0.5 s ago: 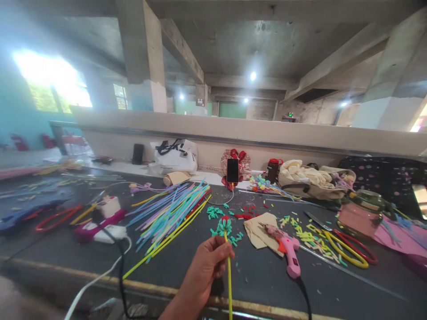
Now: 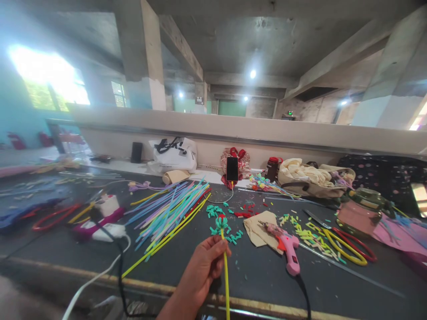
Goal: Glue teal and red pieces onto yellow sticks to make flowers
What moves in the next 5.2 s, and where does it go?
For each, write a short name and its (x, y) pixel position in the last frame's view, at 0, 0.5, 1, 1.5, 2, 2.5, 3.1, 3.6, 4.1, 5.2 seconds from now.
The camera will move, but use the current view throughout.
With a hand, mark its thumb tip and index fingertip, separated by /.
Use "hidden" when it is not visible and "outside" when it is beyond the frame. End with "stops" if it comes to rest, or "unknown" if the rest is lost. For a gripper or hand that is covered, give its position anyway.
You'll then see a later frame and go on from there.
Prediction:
yellow stick with teal and red flower: (223, 240) (217, 240) (213, 240) (215, 240) (217, 239) (218, 243) (219, 244) (216, 242) (219, 244) (222, 243)
pink hot glue gun: (287, 244) (287, 244) (287, 244) (287, 244) (287, 244) (287, 244) (287, 244) (287, 244) (287, 244) (295, 231)
left hand: (226, 241)/(224, 251) (217, 235)/(218, 239) (214, 238)/(214, 245) (217, 238)/(218, 250) (219, 238)/(219, 248) (221, 240)/(221, 251) (223, 244)/(221, 257) (220, 240)/(219, 256) (224, 242)/(221, 258) (227, 243)/(223, 254)

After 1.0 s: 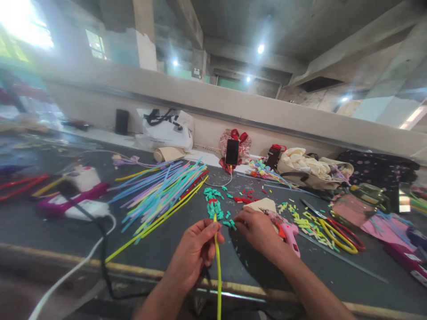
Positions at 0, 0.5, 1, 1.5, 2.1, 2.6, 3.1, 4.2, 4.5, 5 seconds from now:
yellow stick with teal and red flower: (216, 227) (218, 227) (219, 225) (220, 229) (222, 231) (219, 228) (222, 230) (225, 230) (225, 230) (228, 232)
pink hot glue gun: (288, 231) (288, 231) (288, 231) (288, 231) (288, 231) (288, 231) (288, 231) (298, 221) (313, 224) (299, 247)
beige paper mat: (262, 207) (262, 207) (262, 207) (262, 207) (262, 207) (262, 207) (262, 207) (263, 218) (262, 224) (262, 224)
left hand: (217, 225)/(216, 231) (219, 224)/(220, 237) (222, 225)/(222, 235) (224, 226)/(223, 238) (226, 232)/(224, 244) (222, 227)/(221, 243) (228, 229)/(223, 245) (230, 231)/(226, 241) (231, 230)/(227, 241) (232, 232)/(229, 240)
right hand: (238, 223)/(234, 225) (240, 221)/(239, 226) (230, 233)/(224, 231) (227, 234)/(227, 233) (229, 235)/(228, 237) (236, 223)/(236, 232) (284, 296)/(290, 310) (297, 230)/(302, 226) (302, 233)/(304, 228) unknown

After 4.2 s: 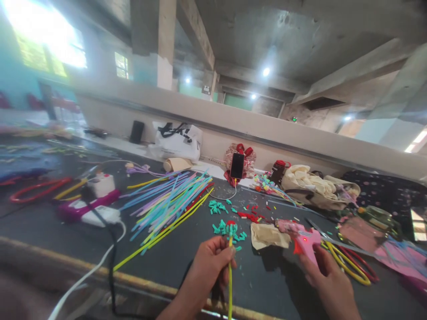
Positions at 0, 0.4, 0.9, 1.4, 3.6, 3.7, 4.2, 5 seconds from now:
yellow stick with teal and red flower: (231, 246) (231, 247) (234, 248) (240, 251) (242, 250) (242, 250) (240, 247) (261, 259)
pink hot glue gun: (305, 242) (320, 246) (306, 270) (288, 301) (303, 258) (303, 256) (292, 254) (297, 250)
small teal piece: hidden hidden hidden hidden hidden hidden (249, 251) (267, 268)
left hand: (236, 247)/(231, 258) (237, 247)/(232, 259) (237, 249)/(234, 257) (236, 256)/(239, 263) (236, 258)/(240, 264) (236, 258)/(240, 264) (243, 249)/(239, 259) (263, 265)/(258, 276)

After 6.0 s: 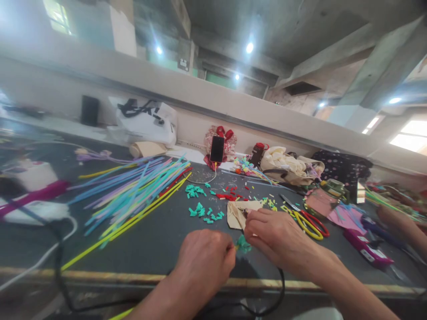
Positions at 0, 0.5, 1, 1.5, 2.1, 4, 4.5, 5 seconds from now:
yellow stick with teal and red flower: (238, 247) (238, 248) (237, 249) (236, 250) (232, 238) (222, 224) (213, 216) (235, 232)
left hand: (228, 246)/(226, 260) (226, 247)/(226, 262) (225, 248)/(224, 264) (223, 250)/(230, 255) (223, 240)/(227, 249) (223, 224)/(218, 230) (215, 216)/(211, 221) (233, 238)/(229, 247)
right hand: (248, 234)/(254, 244) (247, 236)/(250, 244) (245, 238)/(249, 248) (243, 240)/(247, 248) (267, 229)/(253, 221) unknown

